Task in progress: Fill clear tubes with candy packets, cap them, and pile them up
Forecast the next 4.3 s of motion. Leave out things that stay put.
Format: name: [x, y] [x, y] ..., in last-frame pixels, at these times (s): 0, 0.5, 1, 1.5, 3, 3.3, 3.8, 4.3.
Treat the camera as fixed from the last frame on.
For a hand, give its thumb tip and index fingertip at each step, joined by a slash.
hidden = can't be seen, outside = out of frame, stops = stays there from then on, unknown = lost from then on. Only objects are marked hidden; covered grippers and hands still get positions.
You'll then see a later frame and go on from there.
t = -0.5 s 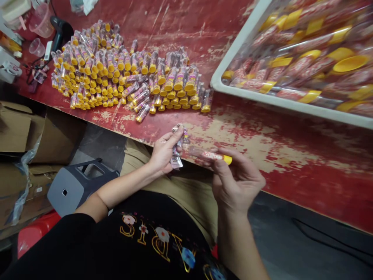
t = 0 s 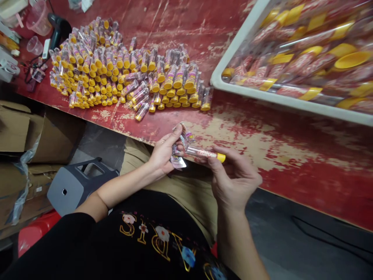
clear candy tube with yellow cap: [205, 154] [212, 151] [208, 155] [216, 156] [211, 151] [209, 148] [192, 85] hidden
bunch of printed plastic sleeves: [178, 159] [180, 161] [179, 162] [180, 163] [182, 168] [181, 169] [168, 153] [158, 142]
single printed plastic sleeve: [186, 135] [188, 133] [188, 133] [193, 139] [210, 148] [208, 146] [191, 82] hidden
left hand: [187, 121]/[183, 135] [187, 121]/[184, 136] [196, 127]/[185, 140] [197, 128]/[188, 141] [216, 150]/[212, 159] [214, 148]/[210, 154] [174, 125]/[179, 129] [163, 119]/[162, 114]
right hand: [208, 157]/[214, 150] [213, 154]/[220, 148] [216, 165]/[224, 156] [227, 165]/[233, 155] [216, 158]/[219, 150] [212, 157]/[219, 152] [199, 95]/[199, 87] [233, 72]/[241, 69]

